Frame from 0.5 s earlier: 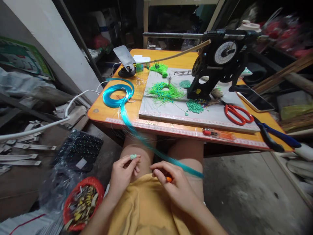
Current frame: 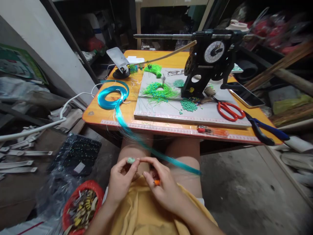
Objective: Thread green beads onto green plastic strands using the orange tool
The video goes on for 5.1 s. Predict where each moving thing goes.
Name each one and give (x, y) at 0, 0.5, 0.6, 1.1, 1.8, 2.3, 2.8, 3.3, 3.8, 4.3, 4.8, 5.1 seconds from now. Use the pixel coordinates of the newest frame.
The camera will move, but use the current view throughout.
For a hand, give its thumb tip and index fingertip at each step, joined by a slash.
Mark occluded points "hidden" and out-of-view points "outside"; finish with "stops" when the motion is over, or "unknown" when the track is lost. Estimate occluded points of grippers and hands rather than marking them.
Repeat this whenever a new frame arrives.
orange needle tool: (157, 181) (232, 181) (242, 185) (183, 185) (171, 97) (169, 98) (202, 154) (201, 178) (200, 158) (212, 167) (211, 164) (207, 158)
green plastic strand: hidden hidden hidden hidden hidden hidden (171, 131) (180, 142) (196, 147) (214, 160) (208, 157) (202, 147)
left hand: (140, 162)/(137, 168) (129, 155)/(128, 161) (127, 154)/(126, 160) (169, 180)/(177, 168) (156, 156)/(159, 158) (152, 145)/(153, 149) (152, 132)/(154, 134) (167, 142)/(164, 144) (171, 152)/(168, 153) (168, 152)/(167, 157) (175, 152)/(173, 155) (179, 151)/(172, 156)
right hand: (146, 174)/(140, 163) (213, 175)/(211, 180) (221, 177)/(219, 181) (172, 177)/(175, 185) (169, 101)/(171, 103) (171, 98)/(169, 100) (192, 134)/(181, 137) (190, 154)/(180, 152) (179, 147)/(174, 151) (183, 156)/(181, 156) (181, 155)/(179, 155) (189, 149)/(186, 150)

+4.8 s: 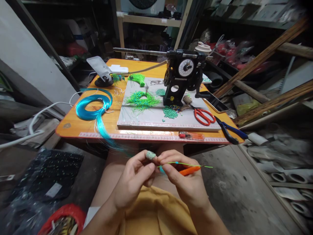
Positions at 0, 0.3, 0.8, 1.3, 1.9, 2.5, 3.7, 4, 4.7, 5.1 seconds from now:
orange needle tool: (188, 171) (186, 165) (179, 166) (177, 166) (179, 167) (181, 167) (181, 174) (182, 174) (188, 179) (187, 174)
green plastic strand: (186, 164) (181, 155) (176, 156) (168, 154) (168, 155) (168, 156) (173, 158) (173, 160) (173, 156) (172, 161)
left hand: (157, 162)/(156, 165) (161, 160)/(156, 166) (161, 164)/(160, 162) (159, 166)/(155, 167) (159, 169)/(154, 171) (160, 171)/(154, 172) (152, 173)/(149, 174) (155, 168)/(152, 168) (165, 170)/(162, 177) (163, 170)/(159, 179)
right hand: (163, 165)/(161, 165) (170, 157)/(168, 159) (168, 159)/(167, 158) (163, 159)/(163, 157) (163, 161)/(163, 159) (161, 163)/(162, 160) (158, 167)/(157, 170) (157, 170)/(157, 171) (168, 165)/(158, 164) (171, 163)/(158, 159)

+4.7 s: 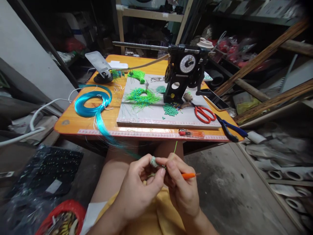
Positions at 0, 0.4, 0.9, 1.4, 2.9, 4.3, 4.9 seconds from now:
orange needle tool: (188, 176) (187, 171) (190, 170) (184, 175) (178, 181) (175, 119) (196, 158)
green plastic strand: (174, 153) (173, 158) (170, 160) (173, 161) (171, 165) (149, 153) (154, 161)
left hand: (165, 167)/(162, 174) (163, 167)/(159, 176) (152, 168)/(151, 171) (151, 166)/(152, 167) (151, 170)/(146, 171) (149, 155)/(147, 152) (151, 160)/(145, 169)
right hand: (168, 162)/(158, 161) (171, 160)/(159, 156) (167, 160)/(161, 159) (160, 163)/(157, 166) (153, 169)/(150, 169) (167, 118)/(165, 118) (166, 154)/(172, 150)

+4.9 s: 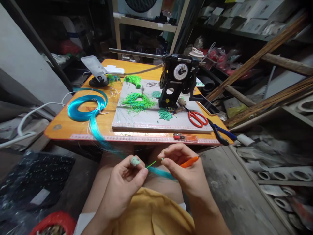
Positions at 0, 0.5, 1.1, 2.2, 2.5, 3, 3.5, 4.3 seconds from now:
orange needle tool: (189, 163) (188, 166) (182, 170) (178, 172) (178, 172) (164, 175) (176, 177) (179, 180)
green plastic strand: (149, 166) (153, 169) (157, 166) (143, 166) (144, 167) (142, 167) (141, 169) (151, 161)
small green bead: (162, 159) (161, 163) (153, 170) hidden hidden hidden hidden hidden
left hand: (146, 166)/(140, 174) (149, 170)/(142, 179) (150, 170)/(146, 177) (146, 167)/(142, 158) (146, 168)/(142, 159) (145, 172)/(144, 155) (141, 170)/(141, 158) (144, 165)/(145, 167)
right hand: (160, 160)/(166, 155) (160, 164)/(167, 159) (153, 173)/(157, 161) (154, 173)/(156, 165) (153, 174)/(157, 167) (151, 169)/(146, 170) (158, 169)/(154, 167) (164, 166)/(159, 165)

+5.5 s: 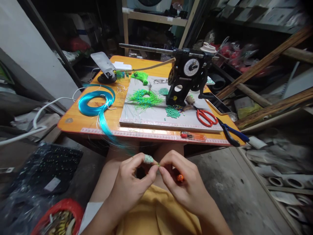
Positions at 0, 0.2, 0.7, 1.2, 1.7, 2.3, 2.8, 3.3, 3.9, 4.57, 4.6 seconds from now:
orange needle tool: (179, 178) (181, 179) (170, 185) (171, 185) (156, 164) (168, 175) (164, 171) (170, 165) (150, 157) (154, 163) (154, 163)
green plastic strand: (158, 165) (156, 165) (151, 161) (150, 161) (150, 158) (151, 168) (149, 164) (146, 163) (146, 152) (147, 158) (147, 158)
left hand: (155, 165)/(155, 170) (155, 163)/(151, 168) (152, 158)/(147, 165) (150, 157)/(146, 165) (150, 159)/(145, 160) (151, 164)/(147, 166) (146, 165)/(145, 170) (148, 162)/(145, 165) (142, 154)/(141, 155) (147, 157)/(144, 163) (147, 158)/(144, 162)
right hand: (163, 169)/(162, 172) (163, 169)/(161, 172) (144, 182)/(146, 192) (145, 182)/(148, 194) (157, 169)/(150, 175) (160, 174)/(150, 169) (164, 174)/(150, 164) (167, 168)/(150, 162) (155, 165)/(146, 150) (156, 167)/(147, 163) (156, 167)/(147, 164)

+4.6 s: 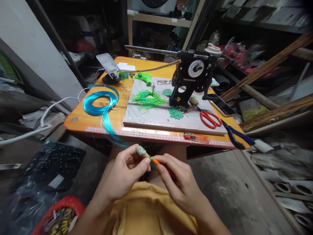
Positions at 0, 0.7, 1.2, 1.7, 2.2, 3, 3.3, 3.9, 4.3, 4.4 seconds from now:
orange needle tool: (157, 163) (237, 139) (241, 135) (186, 170) (182, 174) (177, 176) (184, 174) (233, 124) (232, 129) (236, 140)
green plastic strand: (150, 158) (144, 152) (150, 153) (158, 160) (157, 159) (157, 168) (156, 164) (157, 156) (153, 156) (153, 156)
blue-handled pliers: (236, 134) (236, 134) (236, 130) (181, 169) (175, 172) (172, 175) (180, 173) hidden hidden hidden
red-handled scissors: (208, 117) (208, 117) (208, 117) (208, 117) (208, 117) (208, 117) (208, 117) (208, 117) (220, 123) (221, 133)
left hand: (151, 158)/(147, 162) (140, 153)/(137, 162) (147, 154)/(142, 165) (153, 162)/(148, 173) (155, 164)/(155, 172) (156, 175)/(154, 195) (152, 166)/(155, 182) (153, 158)/(154, 173) (147, 157)/(149, 173) (147, 157)/(150, 173)
right hand: (159, 168)/(150, 164) (230, 145)/(225, 129) (235, 135)/(235, 132) (178, 175)/(173, 169) (177, 178)/(172, 177) (170, 179)/(166, 178) (178, 179)/(171, 173) (222, 121)/(221, 121) (216, 127)/(219, 115) (213, 136)/(213, 123)

